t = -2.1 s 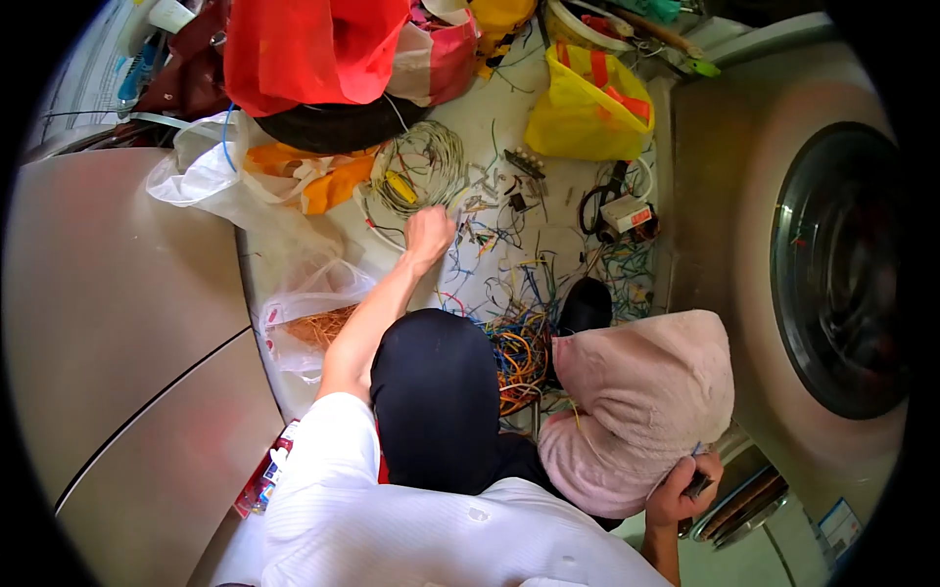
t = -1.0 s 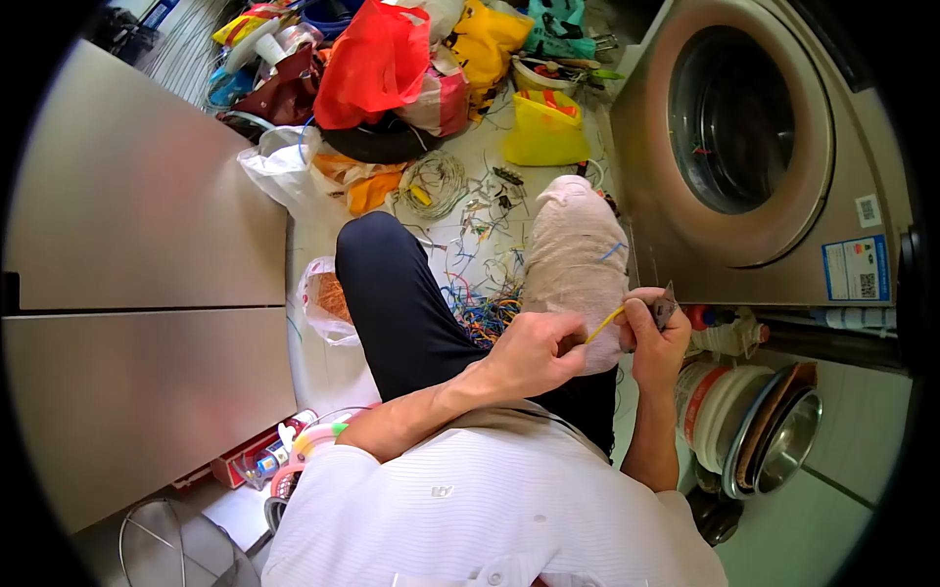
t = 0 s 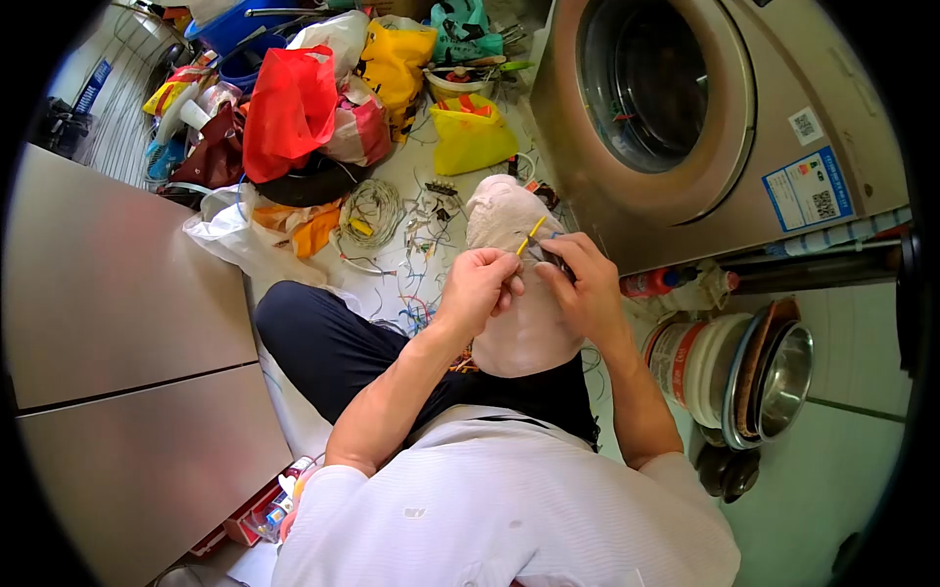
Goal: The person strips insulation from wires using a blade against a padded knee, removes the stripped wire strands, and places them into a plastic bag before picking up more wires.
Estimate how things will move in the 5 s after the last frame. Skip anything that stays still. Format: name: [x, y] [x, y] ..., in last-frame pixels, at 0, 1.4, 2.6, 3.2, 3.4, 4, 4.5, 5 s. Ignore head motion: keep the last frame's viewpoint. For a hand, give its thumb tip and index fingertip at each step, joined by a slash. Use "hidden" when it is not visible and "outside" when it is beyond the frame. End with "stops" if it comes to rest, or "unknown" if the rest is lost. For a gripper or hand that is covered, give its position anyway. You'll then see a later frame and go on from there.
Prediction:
utility knife: [555, 260] [549, 269] [563, 291] [569, 263] [564, 266] [571, 262] [545, 277] [547, 277]
short yellow wire: [527, 239] [525, 257] [525, 292] [540, 254] [539, 253] [529, 250] [530, 248] [527, 264]
left hand: [515, 256]/[521, 270] [506, 279]/[511, 287] [519, 276]/[521, 281] [545, 284]/[547, 281] [542, 281]/[546, 277] [515, 267]/[524, 267] [517, 275]/[522, 276] [513, 289]/[515, 289]
right hand: [546, 268]/[551, 243] [540, 275]/[543, 255] [536, 302]/[537, 294] [547, 263]/[554, 256] [544, 263]/[551, 257] [554, 266]/[559, 248] [539, 286]/[539, 264] [537, 283]/[542, 264]

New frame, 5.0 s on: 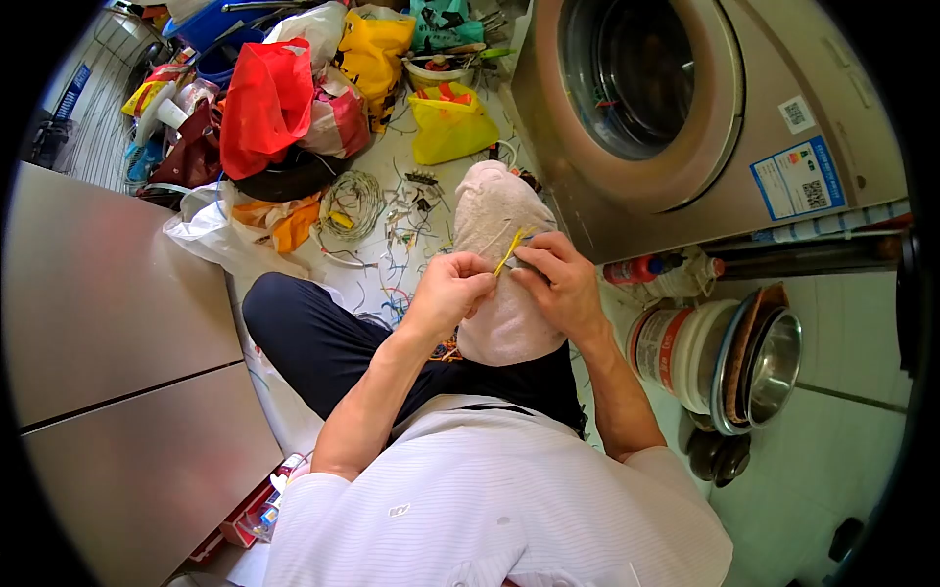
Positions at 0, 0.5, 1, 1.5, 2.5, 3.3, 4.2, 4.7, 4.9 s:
short yellow wire: [508, 254] [508, 253] [503, 260] [488, 270] [491, 260] [488, 297] [486, 276] [481, 278] [475, 278]
left hand: [494, 280]/[496, 280] [499, 274]/[493, 271] [484, 291]/[483, 289] [475, 300]/[481, 305] [479, 284]/[485, 291] [473, 313]/[474, 320] [483, 305]/[490, 309] [472, 301]/[477, 306] [467, 302]/[471, 308]
right hand: [519, 273]/[523, 254] [521, 271]/[524, 252] [519, 278]/[521, 260] [526, 270]/[530, 248] [531, 281]/[534, 258] [531, 269]/[536, 249] [498, 283]/[504, 291] [487, 280]/[486, 286] [485, 278]/[481, 286]

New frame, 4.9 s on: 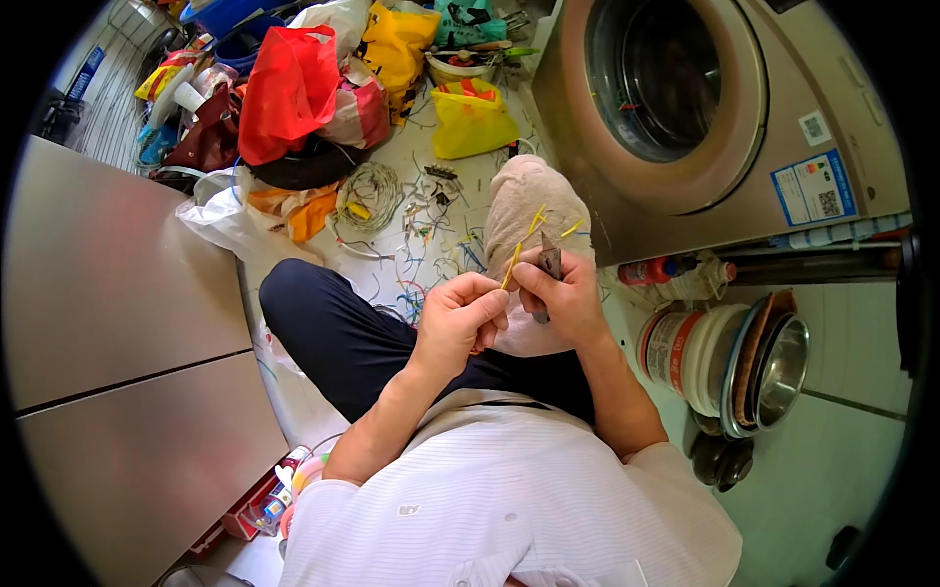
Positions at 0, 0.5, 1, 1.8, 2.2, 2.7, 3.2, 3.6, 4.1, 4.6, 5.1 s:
utility knife: [549, 264] [524, 278] [475, 361] [519, 261] [545, 279] [508, 283] [459, 306] [495, 233] [519, 176] [523, 180] [511, 187]
short yellow wire: [510, 269] [498, 272] [440, 264] [480, 294] [437, 274] [254, 306] [315, 335] hidden hidden hidden hidden
left hand: [500, 292]/[503, 298] [491, 289]/[493, 287] [435, 245]/[445, 248] [481, 279]/[496, 290] [422, 249]/[442, 260] [231, 297]/[246, 294] [308, 335]/[321, 336] [307, 310]/[309, 309] [341, 161]/[342, 159] [406, 182]/[407, 186] [424, 212]/[424, 200]
right hand: [520, 269]/[515, 277] [504, 279]/[515, 287] [465, 355]/[472, 347] [487, 271]/[487, 273] [507, 275]/[514, 280] [482, 293]/[478, 283] [437, 310]/[436, 307] [476, 242]/[469, 232] [513, 181]/[512, 165] [524, 192]/[520, 167] [516, 201]/[508, 170]

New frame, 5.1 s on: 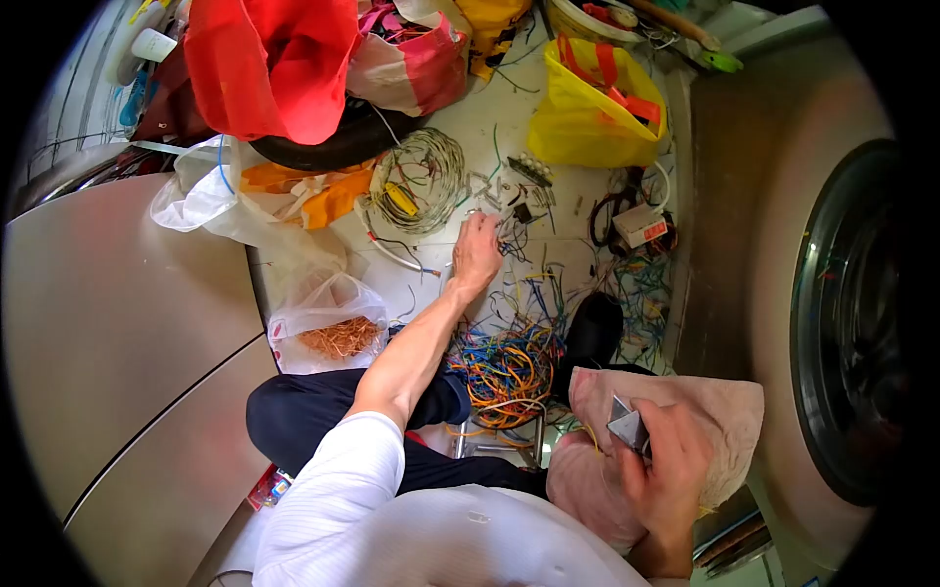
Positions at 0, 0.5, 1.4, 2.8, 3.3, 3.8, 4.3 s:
utility knife: [629, 426] [623, 431] [625, 475] [669, 585] [726, 561] [672, 536] [634, 529]
yellow-green wire: hidden hidden hidden [608, 577] [597, 540] [642, 520] [651, 506]
left hand: [492, 235]/[496, 217] [447, 204]/[439, 191] [412, 218]/[414, 217] [587, 584]/[594, 574] [567, 548]/[569, 540] [614, 535]/[613, 522] [610, 522]/[609, 512]
right hand: [623, 443]/[641, 401] [614, 448]/[631, 405] [598, 469]/[614, 450] [638, 577]/[636, 575] [729, 545]/[719, 542] [663, 544]/[690, 522] [630, 532]/[642, 525]

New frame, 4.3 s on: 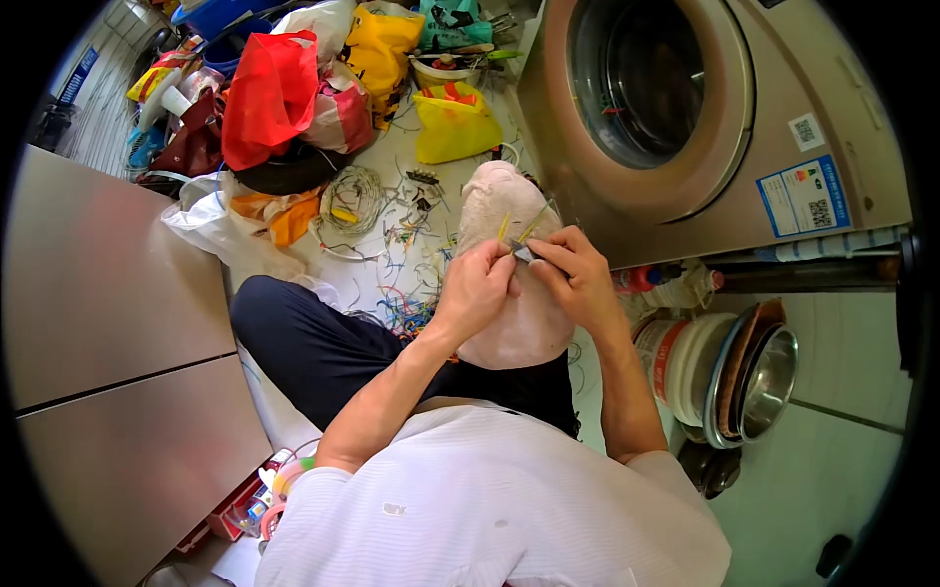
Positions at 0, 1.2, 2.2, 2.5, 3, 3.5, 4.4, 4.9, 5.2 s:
utility knife: [535, 257] [538, 263] [567, 272] [570, 261] [540, 263] [539, 262] [570, 281] [532, 271] [535, 277]
yellow-green wire: [530, 229] [497, 282] [536, 270] [534, 253] [532, 233] [525, 242] [532, 246] [518, 256] [503, 279]
left hand: [509, 258]/[512, 266] [478, 308]/[481, 319] [513, 309]/[521, 303] [519, 289]/[525, 293] [514, 263]/[519, 274] [501, 282]/[502, 293] [512, 278]/[524, 287] [493, 283]/[497, 302] [481, 304]/[485, 318]
right hand: [538, 268]/[534, 244] [534, 274]/[536, 251] [536, 279]/[535, 290] [544, 262]/[545, 262] [541, 275]/[543, 252] [534, 273]/[539, 250] [553, 281]/[558, 259] [528, 282]/[536, 261] [526, 287]/[536, 266]

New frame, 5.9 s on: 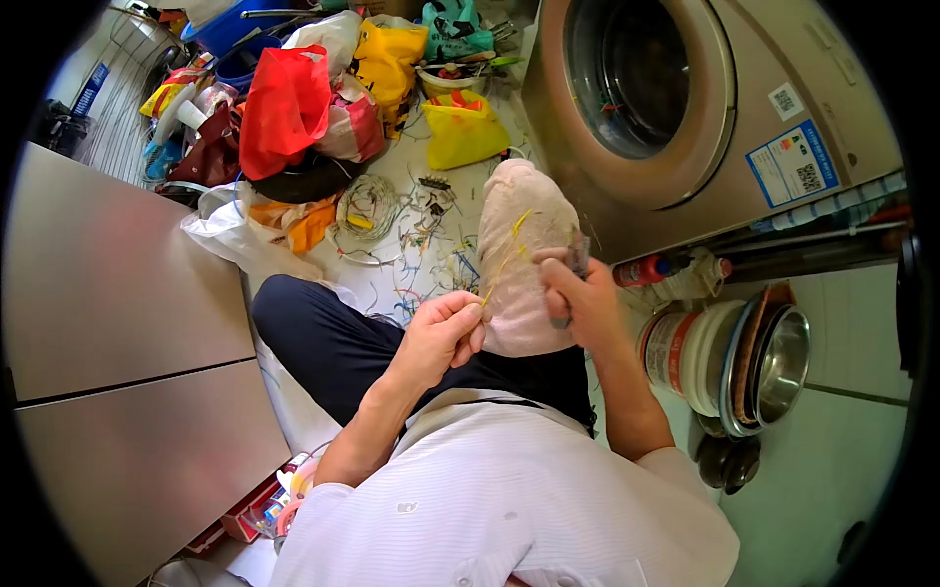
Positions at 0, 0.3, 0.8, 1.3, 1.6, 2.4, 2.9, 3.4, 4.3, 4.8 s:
utility knife: [576, 261] [539, 253] [508, 275] [572, 303] [484, 325] [436, 316] [536, 194] [545, 188] [500, 193] [498, 213]
yellow-green wire: [498, 273] [502, 267] [484, 269] [368, 255] [267, 277] hidden hidden hidden hidden hidden
thin dark wire: hidden hidden hidden hidden hidden hidden hidden hidden [369, 153] [479, 181]
left hand: [481, 309]/[488, 321] [490, 308]/[503, 317] [474, 273]/[481, 269] [340, 241]/[349, 242] [224, 274]/[230, 267] [282, 343]/[279, 345] [287, 262]/[285, 263] [350, 251]/[353, 251] [363, 159]/[366, 159] [467, 227]/[473, 231]
right hand: [547, 263]/[537, 263] [503, 262]/[505, 270] [478, 289]/[482, 296] [528, 304]/[535, 323] [467, 331]/[467, 315] [440, 322]/[423, 302] [523, 187]/[523, 179] [533, 180]/[536, 177] [491, 186]/[487, 169] [471, 207]/[479, 211]

